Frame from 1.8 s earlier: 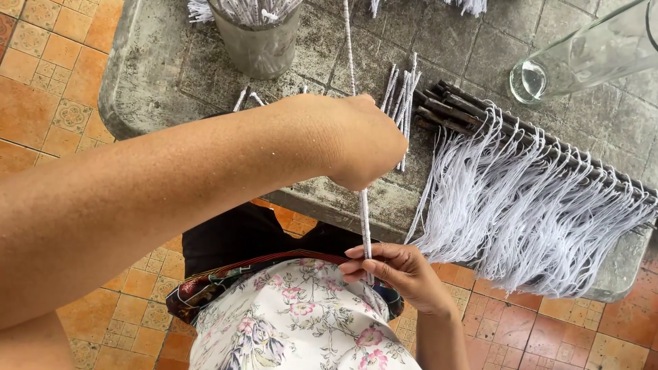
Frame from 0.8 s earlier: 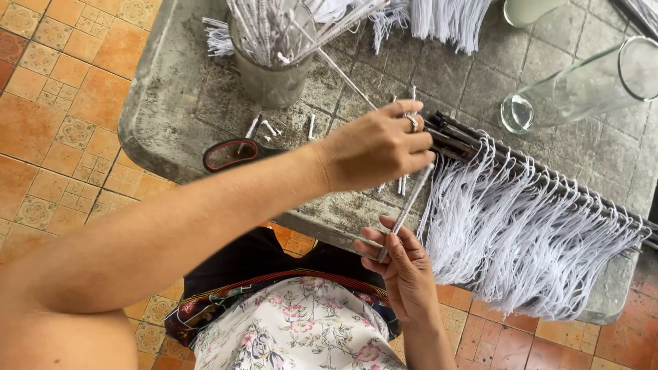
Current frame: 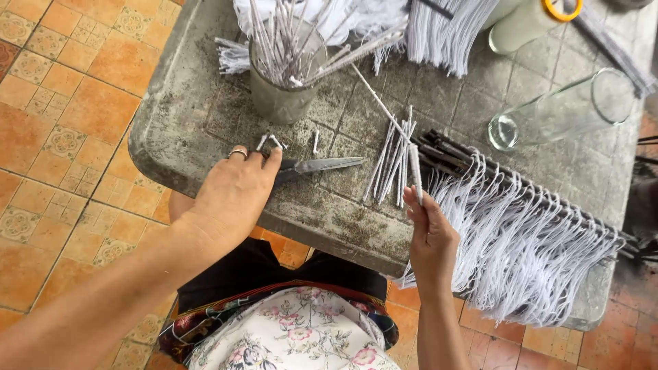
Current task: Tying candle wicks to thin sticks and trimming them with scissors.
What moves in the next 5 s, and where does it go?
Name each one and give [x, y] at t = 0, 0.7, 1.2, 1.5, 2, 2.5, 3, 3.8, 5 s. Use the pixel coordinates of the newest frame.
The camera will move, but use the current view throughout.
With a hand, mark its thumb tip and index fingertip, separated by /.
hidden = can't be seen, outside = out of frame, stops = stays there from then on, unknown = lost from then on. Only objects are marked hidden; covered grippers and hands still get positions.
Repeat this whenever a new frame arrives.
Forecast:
red and black scissors: [296, 168] [319, 193] [310, 185] [307, 187] [329, 201] [329, 167] [332, 159] stops
short white wick stick: [416, 177] [409, 172] [396, 177] [391, 181] [387, 179] [432, 164] [423, 159] [443, 196] [416, 181]
long waxed wick: [389, 115] [368, 123] [356, 139] [356, 140] [353, 145] [365, 103] [365, 103] [365, 103] [421, 123]
cut white wick piece: hidden hidden hidden hidden hidden [429, 164] [423, 160] [389, 140] hidden
left hand: [250, 182]/[277, 154] [323, 209]/[319, 219] [296, 206]/[296, 203] [300, 202]/[296, 216] [333, 223]/[317, 240] [301, 198]/[289, 163] [404, 218]/[393, 219] [397, 144]/[395, 143] [380, 214]/[396, 208]
right hand: [418, 207]/[413, 191] [423, 212]/[417, 185] [423, 216]/[409, 188] [428, 214]/[412, 189] [424, 208]/[408, 192] [419, 195]/[404, 182] [409, 205]/[395, 188] [426, 220]/[413, 206] [394, 215]/[386, 200]

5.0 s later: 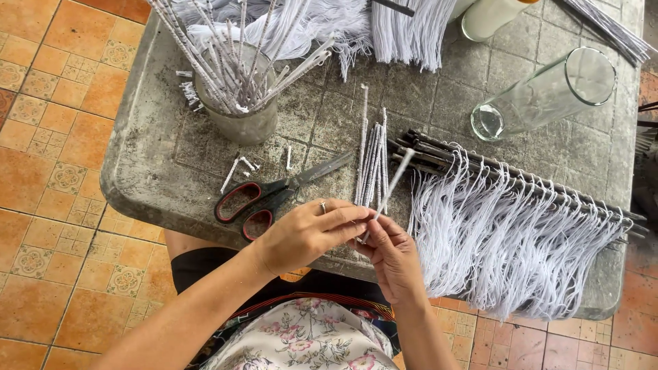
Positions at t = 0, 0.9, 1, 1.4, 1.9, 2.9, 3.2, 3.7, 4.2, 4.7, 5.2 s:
red and black scissors: [280, 189] [280, 189] [280, 189] [280, 189] [280, 189] [280, 189] [280, 189] [278, 191] [277, 192] [238, 230] [251, 217]
short white wick stick: [391, 190] [365, 208] [366, 205] [368, 208] [382, 177] [349, 253] [346, 257] [355, 242] [369, 190] [369, 188] [355, 196]
long waxed wick: [363, 144] [355, 164] [360, 164] [375, 162] [390, 141] [324, 245] [320, 246] [335, 230] [346, 166] [333, 160] [319, 180]
left hand: [351, 231]/[365, 224] [366, 191]/[368, 179] [368, 193]/[368, 178] [370, 189]/[372, 167] [364, 248]/[375, 189] [326, 214]/[312, 217] [328, 225]/[317, 219] [339, 183]/[324, 186] [234, 229]/[267, 173] [258, 262]/[253, 258] [251, 241]/[243, 228]
right hand: [371, 227]/[362, 212] [363, 240]/[347, 224] [365, 239]/[347, 220] [361, 231]/[345, 218] [371, 222]/[357, 216] [361, 292]/[345, 287] [358, 294]/[342, 289] [357, 275]/[343, 269] [363, 233]/[356, 217] [375, 226]/[372, 201] [403, 233]/[376, 203]

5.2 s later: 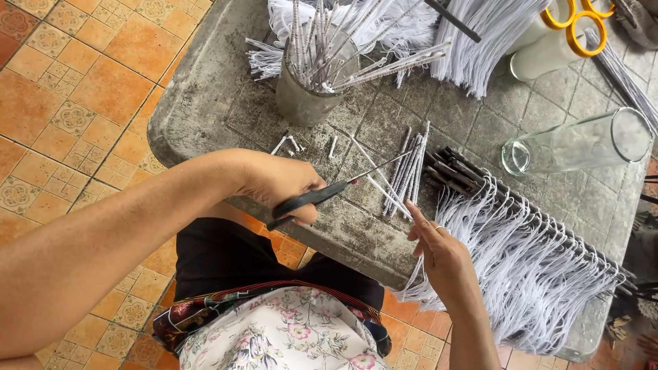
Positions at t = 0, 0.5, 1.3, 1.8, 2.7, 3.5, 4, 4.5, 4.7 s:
red and black scissors: [331, 191] [323, 187] [315, 160] stops
short white wick stick: [391, 197] [365, 201] [428, 183] [427, 186] [441, 232] [456, 203] [463, 202] [470, 199] [462, 193]
long waxed wick: [378, 173] [360, 192] [427, 182] [429, 187] [394, 165] hidden hidden hidden hidden
left hand: [303, 217]/[300, 202] [315, 215]/[311, 217] [404, 241]/[425, 197] [407, 236]/[424, 208] [398, 171]/[393, 139] [384, 184]/[396, 157] [402, 205]/[402, 163] [386, 234]/[403, 187] [387, 228]/[398, 185]
right hand: [428, 242]/[413, 207] [417, 231]/[392, 209] [407, 224]/[396, 204] [409, 228]/[396, 207] [437, 237]/[420, 229] [429, 232]/[412, 231] [434, 229]/[417, 227] [440, 231]/[419, 231] [429, 228]/[412, 229]

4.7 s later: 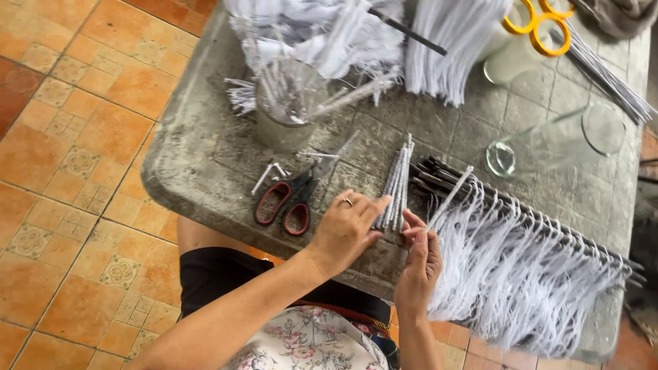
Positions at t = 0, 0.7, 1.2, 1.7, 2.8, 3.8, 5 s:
short white wick stick: [449, 198] [369, 200] [365, 230] [393, 206] [374, 252] [338, 254] [379, 215]
long waxed wick: hidden hidden outside [307, 12] [398, 133] [362, 130] hidden
left hand: [383, 239]/[389, 196] [328, 130]/[338, 130] [306, 91]/[316, 89] [317, 51]/[298, 41] [404, 181]/[413, 162] [367, 191]/[363, 176] outside
right hand: [422, 235]/[405, 237] [347, 236]/[333, 230] [346, 240]/[335, 245] [356, 231]/[347, 221] [352, 292]/[342, 275] [328, 288]/[316, 282] [359, 236]/[352, 224]

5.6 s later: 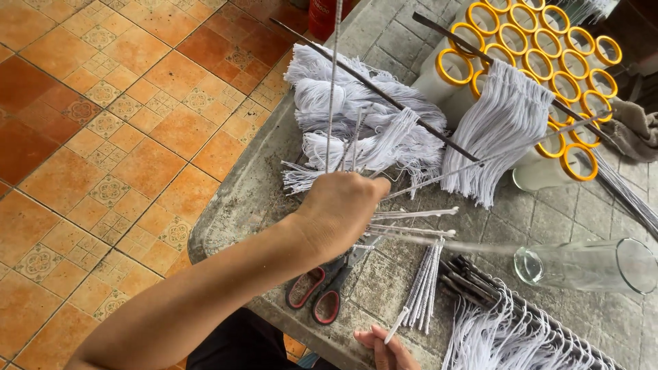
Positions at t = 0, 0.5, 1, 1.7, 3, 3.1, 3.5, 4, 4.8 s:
red and black scissors: [334, 273] [334, 273] [334, 273] [334, 273] [334, 273] [334, 273] [334, 273] [351, 265] [376, 345]
short white wick stick: [396, 325] [418, 322] [437, 330] [466, 343] outside outside [430, 365] [480, 333] [434, 321]
long waxed wick: [483, 162] [370, 166] outside [480, 278] [392, 265] [394, 264] [404, 257] [455, 254] [400, 264]
left hand: [346, 203]/[367, 212] [385, 226]/[376, 228] outside outside [395, 328]/[395, 335] [393, 328]/[395, 331] [437, 306]/[439, 312] [308, 297]/[340, 247] outside/[357, 359]
right hand: [377, 350]/[370, 327] [394, 345]/[379, 333] outside outside/[432, 355] outside outside outside outside/[464, 350] [444, 365]/[452, 340]

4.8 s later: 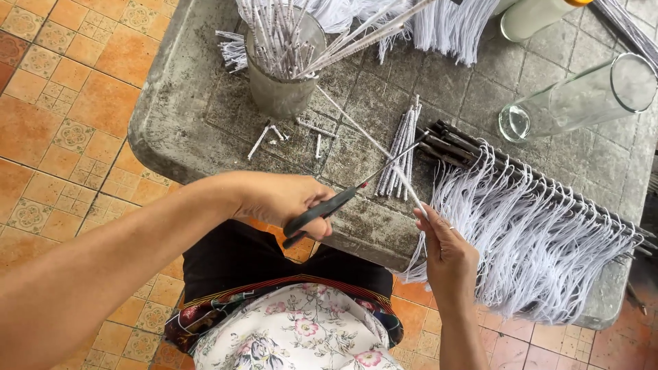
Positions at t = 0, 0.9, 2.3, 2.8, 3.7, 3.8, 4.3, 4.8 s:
red and black scissors: [334, 202] [324, 159] [320, 152] stops
short white wick stick: [411, 192] [417, 184] [437, 156] [404, 170] [385, 193] [385, 194] [382, 188] [381, 184]
long waxed wick: [372, 142] [336, 104] [329, 81] [384, 133] [384, 151] [384, 152] [381, 153] [380, 158]
left hand: [326, 235]/[326, 229] [301, 187]/[296, 146] [356, 120]/[354, 100] [384, 173]/[376, 140] [390, 157]/[398, 148] [389, 156]/[396, 149] [388, 156]/[387, 152] [388, 163]/[383, 156]
right hand: [423, 231]/[429, 206] [405, 220]/[392, 207] [421, 195]/[425, 173] [392, 198]/[389, 189] [371, 225]/[372, 216] [371, 225]/[373, 218] [374, 220]/[368, 214] [376, 216]/[358, 202]

